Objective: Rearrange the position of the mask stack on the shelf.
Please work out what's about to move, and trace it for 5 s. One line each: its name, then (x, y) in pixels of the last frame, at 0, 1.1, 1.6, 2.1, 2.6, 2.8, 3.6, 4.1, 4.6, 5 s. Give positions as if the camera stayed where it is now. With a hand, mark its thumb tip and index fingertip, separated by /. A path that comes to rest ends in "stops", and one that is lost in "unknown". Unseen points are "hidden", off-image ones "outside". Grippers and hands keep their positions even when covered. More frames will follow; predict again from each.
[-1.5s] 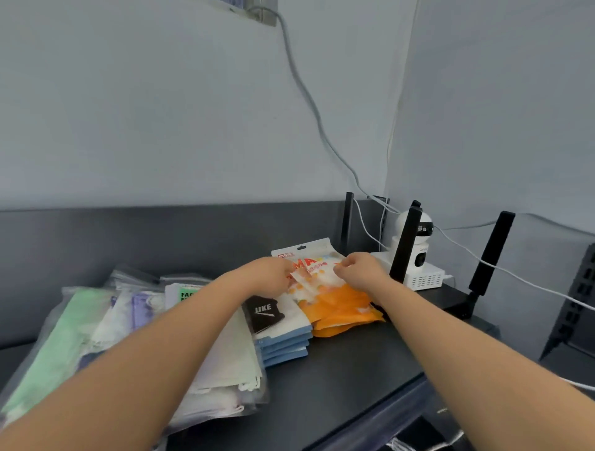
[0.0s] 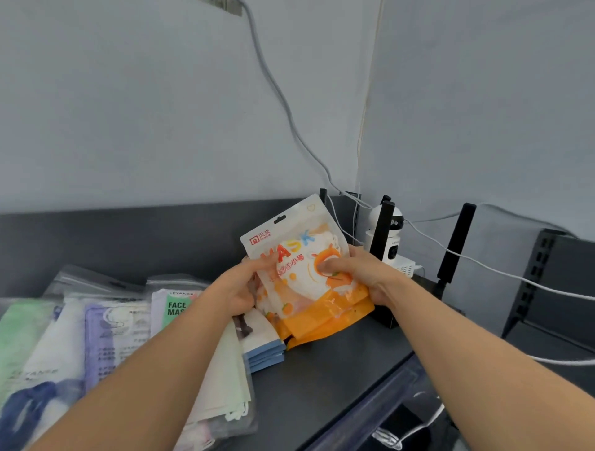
stack of orange-and-white mask packs: (307, 272) (309, 259) (310, 242) (271, 201) outside outside hidden hidden hidden hidden
left hand: (284, 258)/(280, 260) (299, 273)/(294, 253) (294, 252)/(291, 242) (248, 202)/(254, 198) outside outside unknown
right hand: (316, 272)/(317, 257) (325, 285)/(329, 258) (319, 274)/(321, 253) (304, 202)/(293, 206) (57, 253)/(73, 259) outside unknown

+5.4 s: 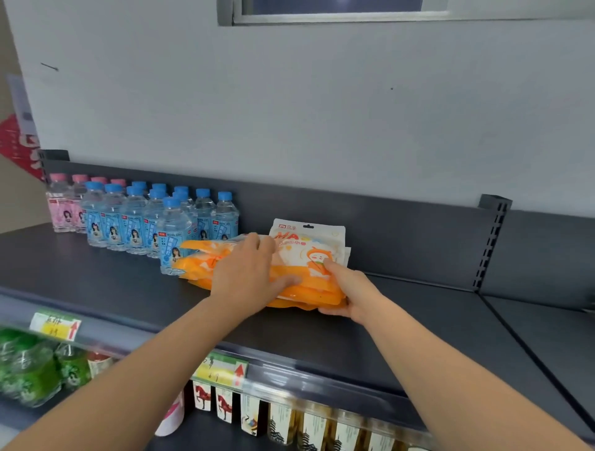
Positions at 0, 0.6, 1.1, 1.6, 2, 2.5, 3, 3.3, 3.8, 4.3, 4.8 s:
stack of orange-and-white mask packs: (305, 266) (305, 263) (314, 267) (309, 289) stops
left hand: (302, 272)/(275, 241) (283, 291)/(296, 237) (335, 267)/(326, 240) (477, 300)/(452, 287) outside outside outside outside outside outside outside
right hand: (319, 259)/(328, 272) (335, 242)/(324, 262) (382, 246)/(381, 267) (534, 289)/(533, 298) outside outside outside outside outside outside outside

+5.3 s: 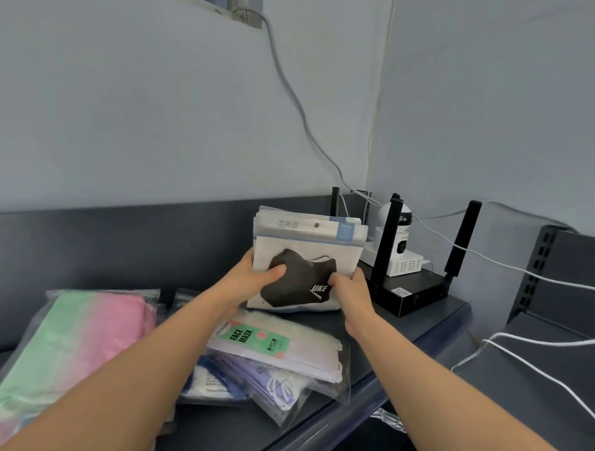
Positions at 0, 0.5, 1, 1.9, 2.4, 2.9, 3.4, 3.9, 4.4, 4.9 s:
stack of black masks in blue-edged packs: (305, 262) (304, 261) (299, 260) (200, 215) outside outside outside outside outside outside
left hand: (286, 270)/(274, 251) (287, 280)/(265, 238) (284, 287)/(269, 254) (144, 263)/(124, 215) outside unknown
right hand: (332, 282)/(337, 269) (332, 281)/(328, 271) (327, 276)/(328, 267) (237, 232)/(227, 221) outside outside outside outside outside outside

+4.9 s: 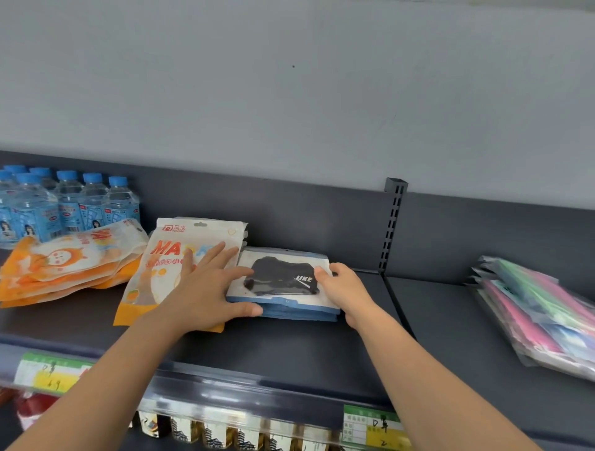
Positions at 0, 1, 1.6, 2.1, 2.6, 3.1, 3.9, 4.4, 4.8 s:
stack of orange-and-white mask packs: (184, 270) (190, 283) stops
stack of black masks in blue-edged packs: (284, 282) (294, 274) stops
bunch of white and purple masks in clear bags: outside outside outside outside outside outside (560, 293) (576, 278) (522, 226)
bunch of pink-green masks in clear bags: (544, 302) (544, 302) (544, 302) (546, 306) (558, 311) (556, 305) (563, 355) (575, 355) hidden
left hand: (261, 307)/(257, 267) (349, 271)/(347, 260) (503, 293)/(497, 287) outside/(514, 299) outside/(549, 312) (588, 314)/(552, 307) (585, 272)/(551, 296) outside/(579, 275) (557, 256)/(518, 217)
right hand: (319, 263)/(331, 260) (393, 261)/(398, 257) outside outside outside outside (594, 294)/(583, 293) outside (584, 235)/(586, 207)

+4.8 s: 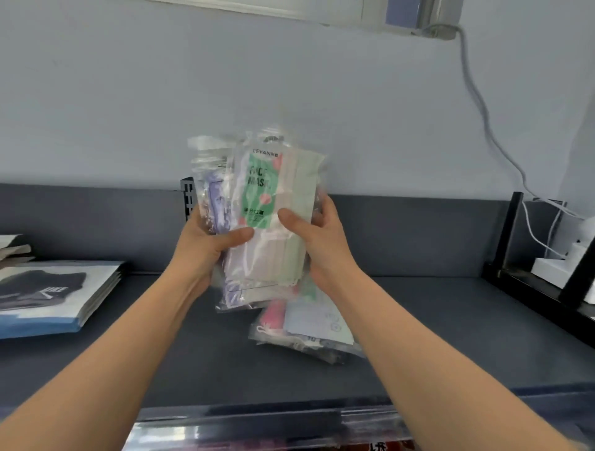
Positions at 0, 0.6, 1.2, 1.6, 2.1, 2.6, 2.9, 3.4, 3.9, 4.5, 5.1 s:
bunch of white and purple masks in clear bags: (265, 214) (219, 256) (217, 260) (147, 278) (138, 293) (128, 300) (119, 300) stops
bunch of pink-green masks in clear bags: hidden hidden hidden (148, 329) (137, 335) (127, 341) (124, 341) stops
bunch of pale blue and pink masks in clear bags: (309, 321) (309, 321) (309, 321) (309, 321) (309, 321) (309, 321) (309, 321) (336, 309) (344, 289) (341, 254) (265, 225)
left hand: (253, 238)/(237, 205) (214, 306)/(202, 255) (198, 268)/(179, 259) (116, 275)/(116, 266) (98, 337)/(113, 284) (119, 301)/(128, 258) (217, 280)/(218, 267) (319, 288)/(316, 292) (336, 282)/(330, 275) (336, 301)/(323, 267) (240, 248)/(234, 236)
right hand: (278, 217)/(301, 193) (216, 299)/(251, 241) (222, 261)/(241, 256) (146, 276)/(163, 280) (136, 297)/(147, 302) (154, 266)/(193, 273) (264, 265)/(283, 265) (359, 296)/(370, 302) (361, 293)/(361, 287) (351, 293)/(361, 264) (278, 255)/(286, 234)

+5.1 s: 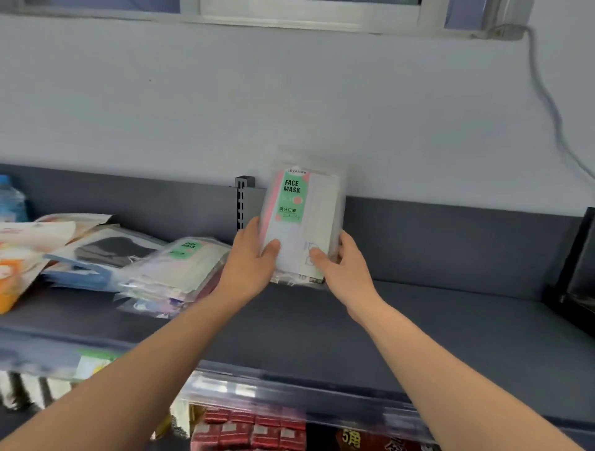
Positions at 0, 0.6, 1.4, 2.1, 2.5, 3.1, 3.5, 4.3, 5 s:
stack of orange-and-white mask packs: (23, 256) (23, 256) (23, 256) (23, 256) (23, 256) (23, 256) (23, 256) outside (6, 232)
stack of black masks in blue-edged packs: (102, 257) (102, 257) (102, 257) (102, 257) (124, 266) (117, 262) (104, 258) (1, 245) (1, 245)
bunch of white and purple masks in clear bags: (175, 272) (175, 272) (178, 291) (180, 289) (188, 286) stops
bunch of pink-green masks in clear bags: (163, 304) (163, 304) (167, 307) (157, 305) (142, 301) stops
bunch of pale blue and pink masks in clear bags: (302, 221) (184, 247) (188, 249) (189, 249) (202, 251) stops
left hand: (278, 238)/(274, 228) (149, 218)/(162, 228) (144, 235)/(165, 243) (137, 241)/(150, 242) (76, 247)/(92, 227) (71, 288)/(91, 255) (81, 279)/(93, 258) outside/(43, 230) outside/(31, 219)
right hand: (311, 248)/(320, 230) (198, 238)/(206, 260) (194, 243)/(200, 258) (195, 241)/(224, 240) (75, 246)/(96, 227) (93, 285)/(114, 265) (107, 280)/(123, 263) (5, 250)/(49, 256) (53, 216)/(85, 220)

